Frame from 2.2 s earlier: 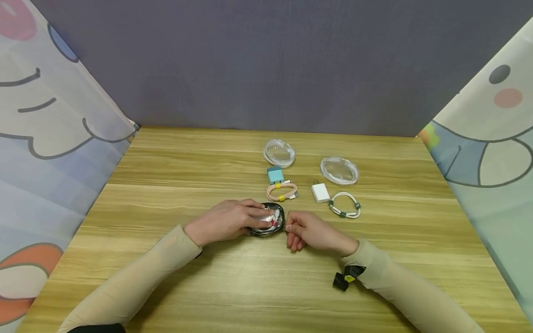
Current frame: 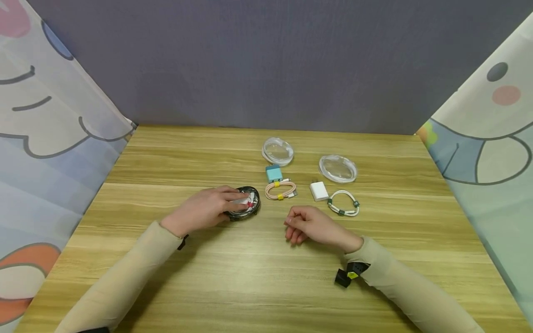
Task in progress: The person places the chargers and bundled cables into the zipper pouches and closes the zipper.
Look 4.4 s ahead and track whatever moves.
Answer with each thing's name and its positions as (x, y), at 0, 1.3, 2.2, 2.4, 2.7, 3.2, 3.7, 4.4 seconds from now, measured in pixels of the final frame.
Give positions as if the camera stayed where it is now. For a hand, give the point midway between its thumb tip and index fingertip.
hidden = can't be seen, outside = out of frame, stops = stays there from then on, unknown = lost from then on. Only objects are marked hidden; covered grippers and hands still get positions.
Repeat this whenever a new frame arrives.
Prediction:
black-rimmed clear zipper pouch: (242, 203) (215, 183) (211, 184) stops
left hand: (236, 214) (212, 196) (223, 179) (229, 173) (240, 161) (258, 143) (269, 137) (271, 149)
right hand: (286, 227) (304, 218) (312, 209) (311, 206) (307, 197) (292, 182) (280, 168) (275, 173)

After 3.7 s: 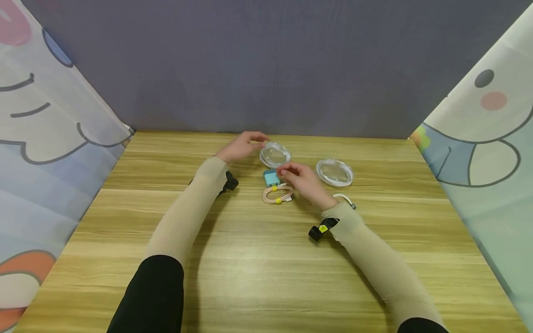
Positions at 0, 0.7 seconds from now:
left hand: (267, 141) (269, 153)

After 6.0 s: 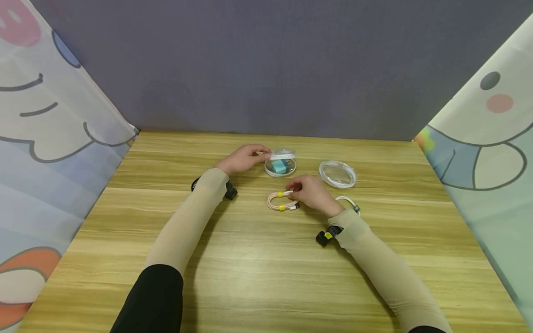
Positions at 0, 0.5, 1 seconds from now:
coiled pink cable with yellow ties: (282, 201) (284, 194) (285, 177)
right hand: (287, 194) (290, 188) (294, 172)

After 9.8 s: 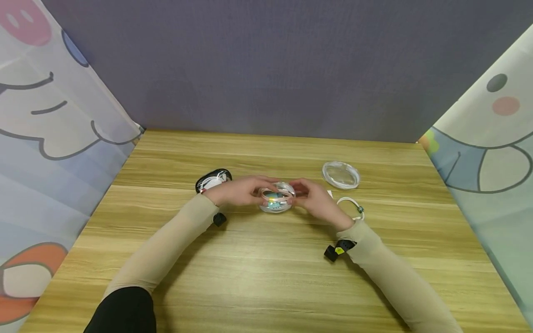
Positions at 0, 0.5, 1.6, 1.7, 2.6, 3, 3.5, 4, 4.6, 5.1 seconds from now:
light blue charger: (275, 200) (275, 205) stops
coiled pink cable with yellow ties: (277, 195) (277, 200) (278, 204) stops
left hand: (272, 200) (273, 205) (273, 208) (273, 208) (275, 216) (275, 216) stops
right hand: (287, 194) (290, 198) (295, 196) (294, 197) (288, 196) (289, 196) (288, 197) (290, 200) (296, 205) (299, 213)

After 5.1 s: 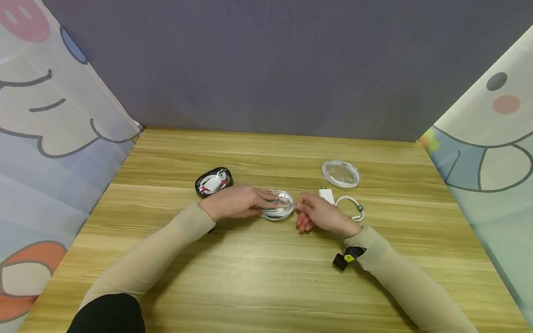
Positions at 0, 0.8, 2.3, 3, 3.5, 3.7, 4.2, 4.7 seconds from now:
right hand: (298, 212) (296, 204) (301, 208) (299, 197) (303, 204) (303, 208) (296, 217) (301, 207)

